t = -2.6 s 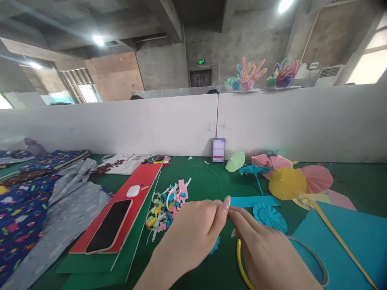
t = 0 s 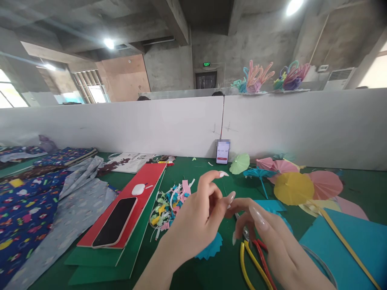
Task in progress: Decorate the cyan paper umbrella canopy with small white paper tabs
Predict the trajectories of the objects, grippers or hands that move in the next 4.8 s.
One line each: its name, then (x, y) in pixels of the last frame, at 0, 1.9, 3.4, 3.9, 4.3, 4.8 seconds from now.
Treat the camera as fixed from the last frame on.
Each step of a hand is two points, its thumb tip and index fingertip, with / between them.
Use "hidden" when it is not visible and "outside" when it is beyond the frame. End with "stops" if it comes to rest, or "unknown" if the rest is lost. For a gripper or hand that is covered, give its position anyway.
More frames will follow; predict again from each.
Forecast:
cyan pleated paper canopy: (210, 245) (209, 248) (229, 264) (229, 259) (230, 256) (230, 255)
left hand: (227, 196)/(224, 177) (216, 197)/(225, 170) (234, 219)/(253, 194) (232, 215)/(248, 190) (232, 215)/(249, 192) (232, 217)/(250, 193)
right hand: (250, 211)/(227, 212) (207, 224)/(206, 220) (226, 241)/(221, 244) (229, 237)/(218, 234) (233, 236)/(219, 230) (233, 237)/(220, 230)

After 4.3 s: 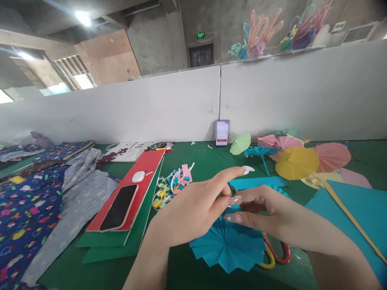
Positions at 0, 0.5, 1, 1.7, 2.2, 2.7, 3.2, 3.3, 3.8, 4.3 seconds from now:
cyan pleated paper canopy: (227, 238) (227, 236) (231, 233) (234, 244) (231, 223) (231, 228) (237, 229) (238, 230) (241, 219) (236, 222)
small white paper tab: hidden hidden hidden hidden hidden (229, 193) (228, 190) (230, 184) hidden hidden
left hand: (229, 195)/(249, 169) (229, 197)/(249, 170) (235, 201)/(254, 172) (239, 202)/(239, 162) (225, 179)/(227, 150) (226, 177)/(230, 203) (221, 172)/(230, 196) (218, 169)/(230, 189) (229, 177)/(234, 194) (230, 181)/(228, 196)
right hand: (231, 217)/(216, 211) (230, 217)/(217, 210) (233, 219)/(221, 216) (233, 215)/(239, 225) (228, 194)/(230, 203) (230, 198)/(227, 206) (236, 195)/(224, 182) (239, 195)/(227, 188) (238, 197)/(220, 188) (235, 197)/(224, 198)

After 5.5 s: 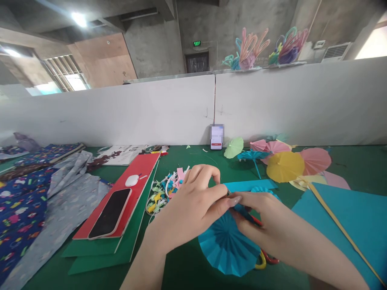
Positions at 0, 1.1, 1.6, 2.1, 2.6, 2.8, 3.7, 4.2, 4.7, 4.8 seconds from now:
cyan pleated paper canopy: (229, 240) (223, 219) (224, 221) (226, 218) (228, 214) (230, 212) (232, 214) (224, 217) (225, 226) (227, 221)
left hand: (230, 198)/(219, 207) (209, 179)/(210, 190) (217, 184)/(220, 192) (218, 183)/(218, 190) (218, 181)/(218, 188) (220, 180)/(219, 188) (226, 178)/(222, 184) (221, 180)/(219, 179) (229, 184)/(221, 194) (229, 184)/(221, 195)
right hand: (231, 211)/(229, 219) (232, 199)/(217, 184) (227, 197)/(213, 189) (227, 194)/(212, 192) (228, 190)/(213, 186) (230, 189)/(215, 188) (234, 190)/(221, 189) (236, 192)/(224, 173) (235, 202)/(226, 168) (236, 196)/(226, 167)

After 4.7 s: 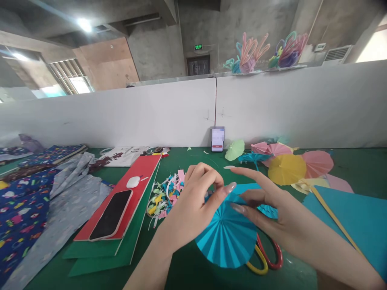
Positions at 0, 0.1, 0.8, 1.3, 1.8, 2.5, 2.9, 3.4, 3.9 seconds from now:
cyan pleated paper canopy: (226, 228) (228, 224) (231, 205) (234, 216) (231, 220) (229, 221) (229, 228) (229, 229) (226, 222)
left hand: (230, 187)/(222, 196) (230, 187)/(222, 197) (218, 182)/(219, 188) (229, 198)/(230, 190) (233, 204)/(229, 195) (221, 199)/(226, 200) (228, 207)/(217, 215) (224, 209)/(226, 205) (216, 206)/(224, 194)
right hand: (236, 204)/(227, 170) (237, 199)/(228, 169) (245, 184)/(240, 193) (238, 194)/(231, 198) (234, 196)/(229, 202) (232, 196)/(231, 206) (230, 201)/(229, 212) (228, 199)/(238, 222) (230, 197)/(239, 217)

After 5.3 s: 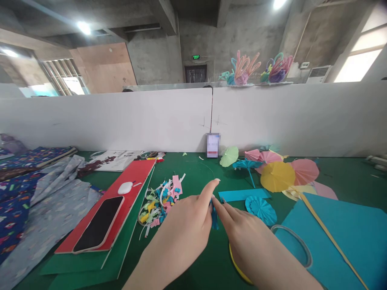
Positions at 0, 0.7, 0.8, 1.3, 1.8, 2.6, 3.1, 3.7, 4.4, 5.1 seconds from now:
cyan pleated paper canopy: (214, 214) (217, 214) (217, 216) (217, 219) (214, 232) stops
red and yellow scissors: (236, 265) (236, 265) (236, 265) (236, 265) (236, 265) (236, 265) (255, 242) (259, 256) (289, 274) outside
left hand: (208, 207)/(217, 181) (205, 203)/(213, 180) (203, 201)/(211, 179) (193, 204)/(198, 194) (200, 213)/(198, 218) (201, 210)/(198, 212) (200, 209)/(197, 211) (201, 253)/(202, 258) outside/(252, 269) outside/(254, 278)
right hand: (239, 234)/(208, 201) (228, 206)/(216, 198) (229, 204)/(216, 198) (227, 208)/(216, 202) (226, 219)/(223, 214) (244, 207)/(243, 202) (236, 215)/(236, 208) (236, 217)/(237, 209) (243, 212)/(240, 206) (242, 241)/(237, 231)

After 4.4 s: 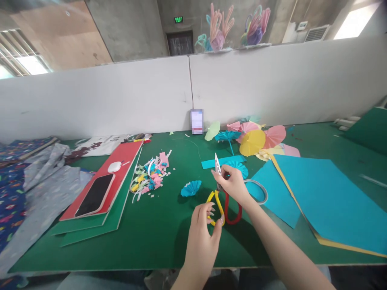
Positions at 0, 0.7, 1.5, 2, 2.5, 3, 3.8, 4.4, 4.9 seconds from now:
red and yellow scissors: (221, 193) (208, 213) (180, 233) (202, 227) (198, 214) (193, 210) (194, 217) (190, 222) (191, 209)
small white paper tab: hidden hidden hidden hidden hidden hidden hidden (176, 216) (186, 216)
small white paper tab: hidden hidden hidden hidden hidden hidden hidden (181, 217) (190, 214)
left hand: (218, 219)/(215, 207) (218, 219)/(215, 211) (190, 242)/(184, 232) (190, 248)/(197, 235) (187, 221)/(189, 237) (188, 217)/(186, 238) (181, 219)/(176, 246) (194, 223)/(186, 232) (194, 214)/(193, 233)
right hand: (212, 171)/(212, 167) (206, 188)/(203, 183) (199, 190)/(196, 183) (197, 221)/(189, 217) (188, 240)/(187, 219) (184, 243)/(184, 213) (186, 234)/(183, 217) (188, 233)/(183, 221) (184, 233)/(179, 212)

